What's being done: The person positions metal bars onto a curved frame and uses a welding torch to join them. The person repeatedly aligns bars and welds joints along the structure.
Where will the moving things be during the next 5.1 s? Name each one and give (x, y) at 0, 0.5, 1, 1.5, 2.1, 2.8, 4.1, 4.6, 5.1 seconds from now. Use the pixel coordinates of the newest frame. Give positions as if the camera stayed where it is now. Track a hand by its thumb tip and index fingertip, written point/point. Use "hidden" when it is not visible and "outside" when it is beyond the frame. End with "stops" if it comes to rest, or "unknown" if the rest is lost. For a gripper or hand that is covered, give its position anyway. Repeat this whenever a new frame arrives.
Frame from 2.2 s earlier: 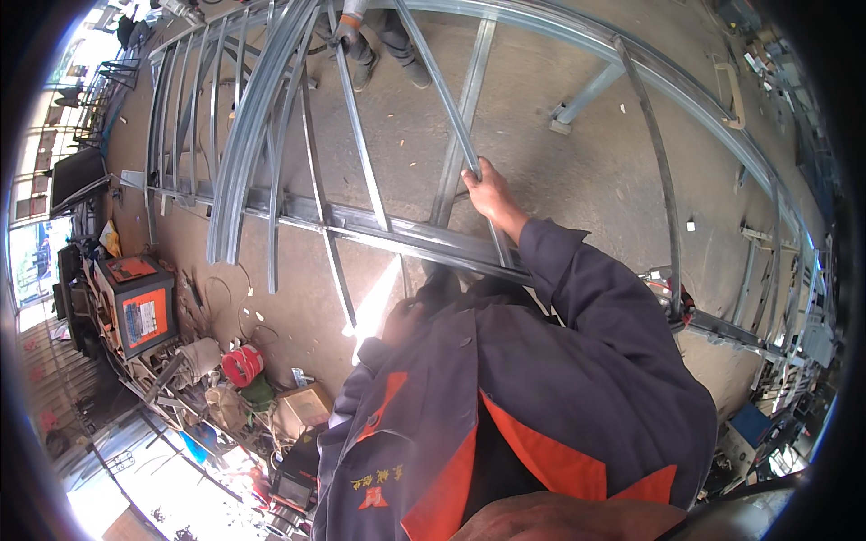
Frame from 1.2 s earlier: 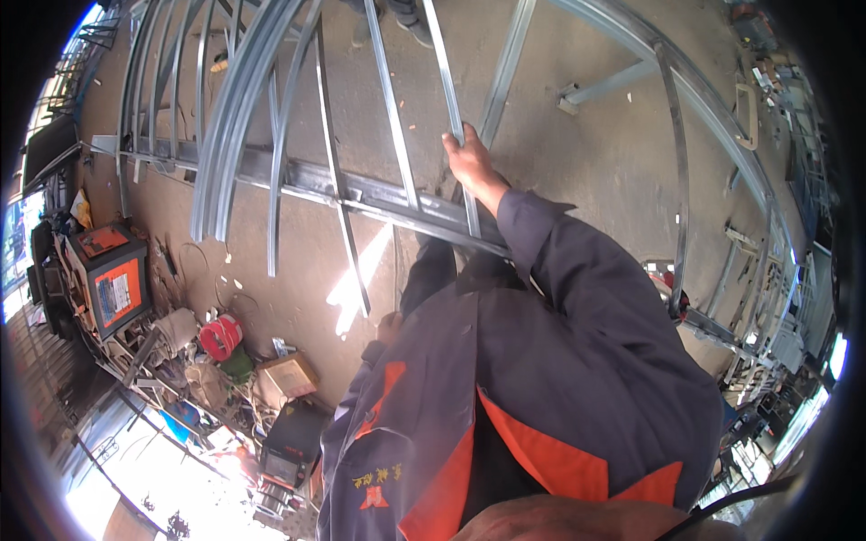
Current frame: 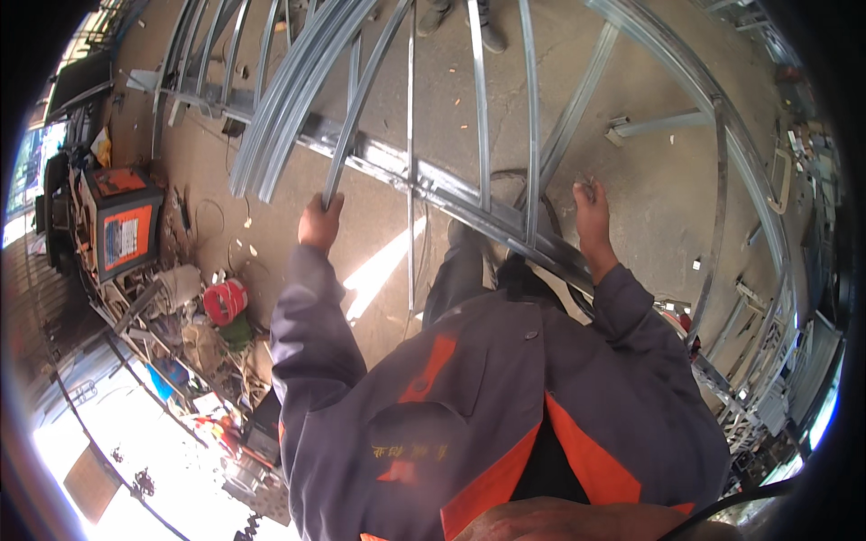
galvanized steel bar: (363, 89) (424, 93) (625, 137) (609, 123) (590, 152) (587, 147) (606, 145) stops
galvanized steel bar: hidden hidden hidden hidden hidden hidden (562, 116) (625, 153) (610, 156)
left hand: (341, 196)/(330, 204) (354, 288)/(347, 296) (568, 264)/(567, 274) (528, 280)/(527, 271) (515, 289)/(511, 274) (370, 194)/(355, 180) (506, 290)/(498, 278) (509, 296)/(503, 288) (442, 321)/(439, 316)
right hand: (577, 183)/(584, 175) (540, 201)/(538, 185) (566, 173)/(555, 158) (580, 175)/(599, 153) (569, 166)/(588, 149) (574, 164)/(589, 155) (536, 189)/(527, 179) (621, 173)/(613, 173) (605, 182)/(602, 189)

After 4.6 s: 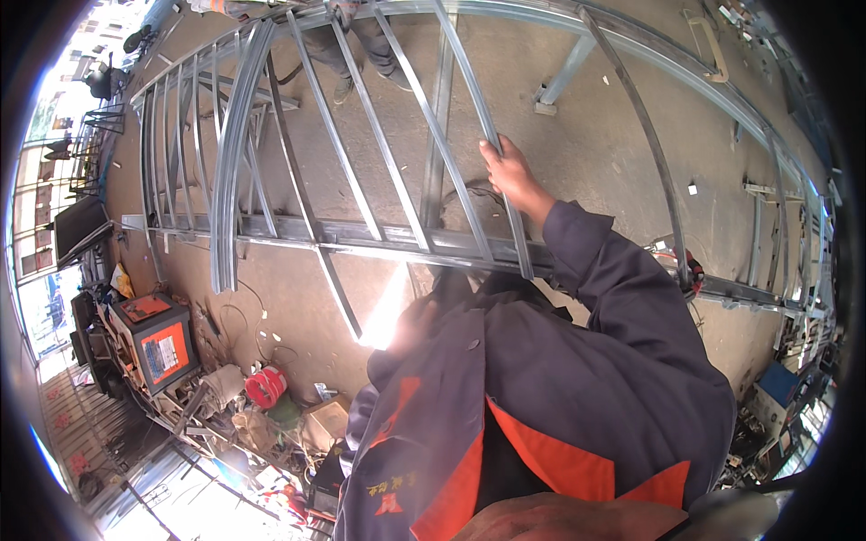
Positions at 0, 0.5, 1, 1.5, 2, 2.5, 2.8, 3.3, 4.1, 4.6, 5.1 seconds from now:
galvanized steel bar: (487, 124) (479, 135) (478, 138) (488, 160) (508, 193) (500, 195) stops
left hand: (432, 304)/(433, 298) (419, 346)/(417, 343) (424, 352)/(420, 347) (414, 341)/(413, 342) (416, 346)/(414, 343) (411, 343)/(410, 344) (415, 343)/(411, 342) (387, 268)/(376, 257) (369, 203)/(351, 197) (361, 202)/(345, 197) (355, 206)/(345, 201)
right hand: (482, 146)/(482, 150) (480, 162)/(484, 169) (476, 159)/(479, 164) (475, 156)/(479, 165) (482, 152)/(482, 161) (477, 154)/(478, 161) (475, 154)/(478, 160) (507, 182)/(518, 165) (545, 229)/(551, 217) (548, 228)/(553, 218) (552, 233)/(559, 223)

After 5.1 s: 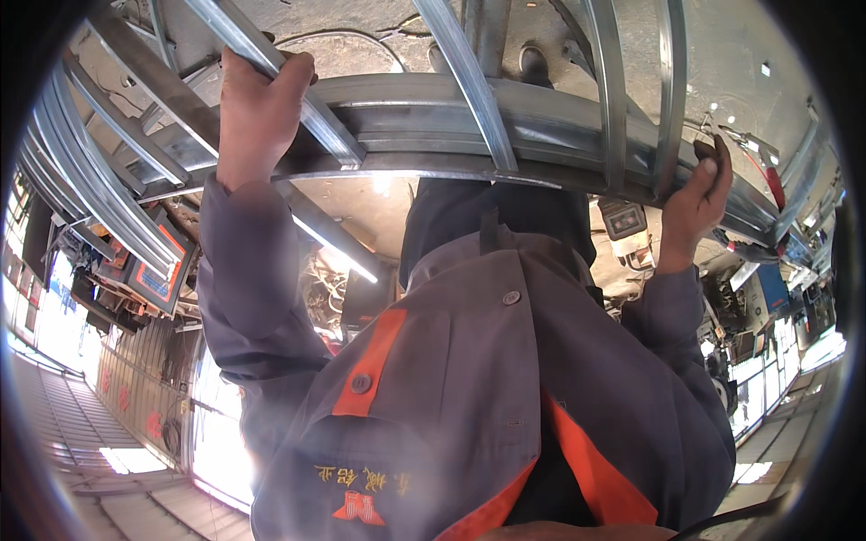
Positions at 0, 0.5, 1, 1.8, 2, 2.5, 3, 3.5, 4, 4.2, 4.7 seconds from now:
galvanized steel bar: hidden hidden hidden hidden hidden hidden (99, 132) (144, 252) hidden hidden hidden
left hand: (302, 59)/(276, 52) (299, 65)/(265, 53) (311, 63)/(278, 48) (316, 46)/(275, 25) (320, 38)/(284, 22) (139, 186)/(112, 205) (161, 248)/(159, 249) (376, 364)/(375, 367) (640, 258)/(625, 244) (720, 249)/(711, 193) (635, 56)/(582, 0)
right hand: (709, 160)/(716, 138) (706, 164)/(714, 142) (693, 152)/(697, 129) (690, 140)/(692, 117) (687, 136)/(690, 115) (693, 134)/(694, 113) (697, 138)/(698, 116) (701, 161)/(701, 129) (680, 218)/(647, 161) (753, 129)/(746, 98) (748, 104)/(752, 69)

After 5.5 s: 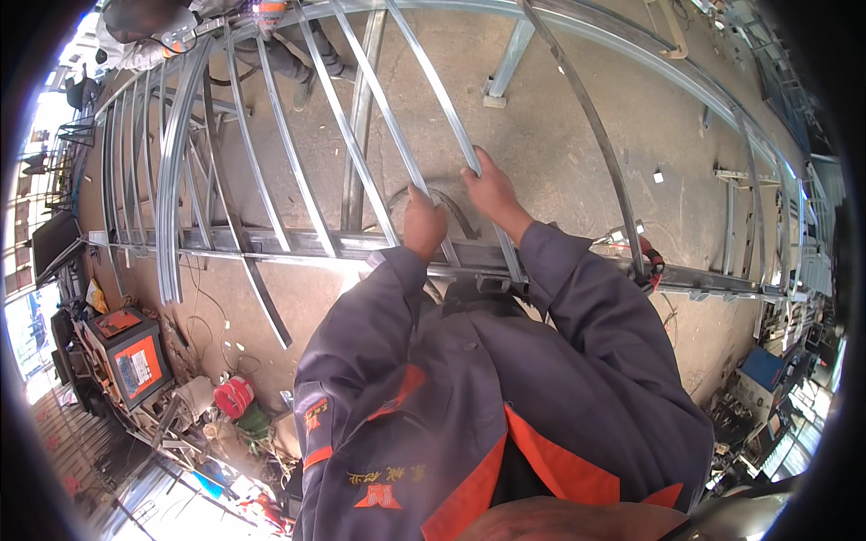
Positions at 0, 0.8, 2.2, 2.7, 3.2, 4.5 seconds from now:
galvanized steel bar: (395, 133) (418, 181) (400, 141) stops
galvanized steel bar: (457, 128) (485, 189) (457, 138) stops
galvanized steel bar: hidden hidden hidden hidden (188, 162) (482, 152)
left hand: (441, 205)/(410, 184) (439, 205)/(413, 189) (188, 264)/(169, 268) (184, 273)/(170, 278) (189, 278)/(179, 282) (458, 343)/(446, 319)
right hand: (465, 170)/(475, 148) (462, 163)/(470, 146) (516, 197)/(531, 179) (442, 216)/(461, 193) (420, 219)/(436, 192) (475, 170)/(491, 149)

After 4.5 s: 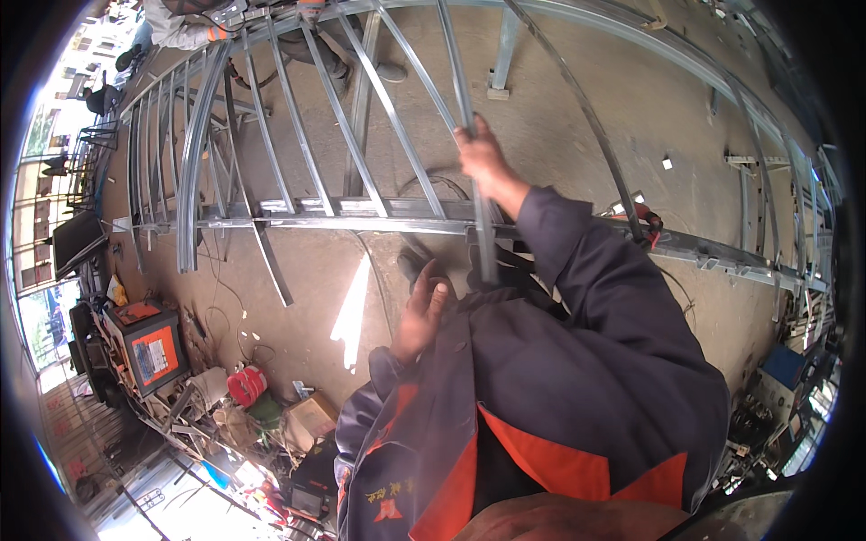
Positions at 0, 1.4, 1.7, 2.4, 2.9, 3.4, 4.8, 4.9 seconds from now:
galvanized steel bar: (468, 122) (506, 113) (507, 115) (503, 116) (504, 114) (499, 108) stops
galvanized steel bar: hidden hidden hidden hidden hidden hidden (241, 217) (267, 209)
left hand: (441, 288)/(433, 270) (415, 336)/(410, 334) (417, 338)/(411, 334) (412, 330)/(406, 330) (382, 317)/(379, 319) (217, 258)/(203, 263) (288, 382)/(291, 383) (310, 388)/(312, 390)
right hand: (456, 131)/(472, 114) (497, 120)/(499, 112) (500, 125)/(502, 116) (497, 126)/(498, 122) (516, 141)/(521, 133) (571, 179)/(582, 169) (334, 230)/(333, 210) (324, 255)/(328, 236)

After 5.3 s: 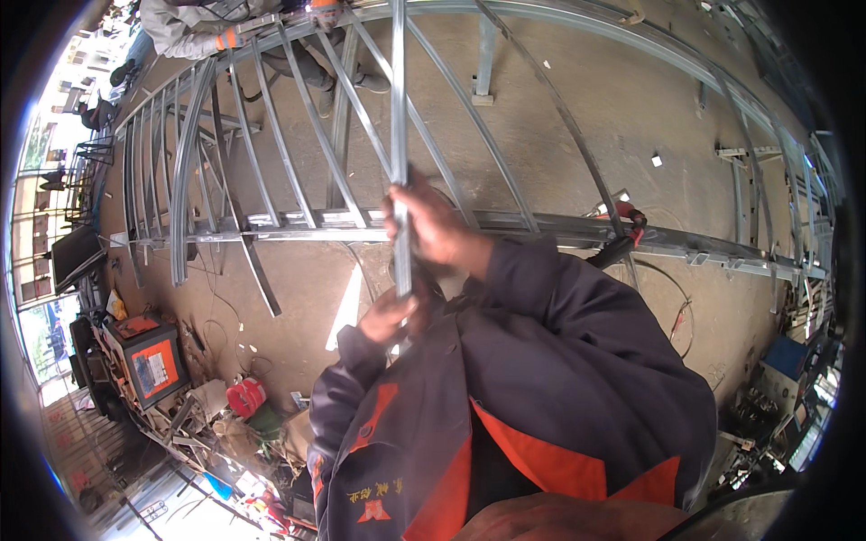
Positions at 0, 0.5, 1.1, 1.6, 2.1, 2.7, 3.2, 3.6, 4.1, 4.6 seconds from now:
galvanized steel bar: (399, 135) (542, 121) (544, 133) (571, 179) (547, 145) stops
red welding torch with cable: (631, 219) (631, 219) (631, 219) hidden hidden (637, 219) (686, 250) (594, 259) (435, 220) (385, 194)
left hand: (415, 300)/(428, 293) (410, 297)/(412, 295) (396, 334)/(393, 331) (396, 343)/(391, 341) (397, 333)/(395, 334) (403, 335)/(396, 334) (284, 234)/(278, 230) (291, 181)/(288, 178) (291, 181)/(283, 186) (289, 184)/(282, 188)
right hand: (393, 189)/(391, 173) (551, 164)/(557, 142) (543, 157)/(550, 142) (553, 163)/(554, 147) (579, 151)/(579, 142) (626, 206)/(637, 220) (683, 271)/(687, 259) (618, 270)/(632, 252) (448, 219)/(488, 206) (380, 199)/(415, 198)

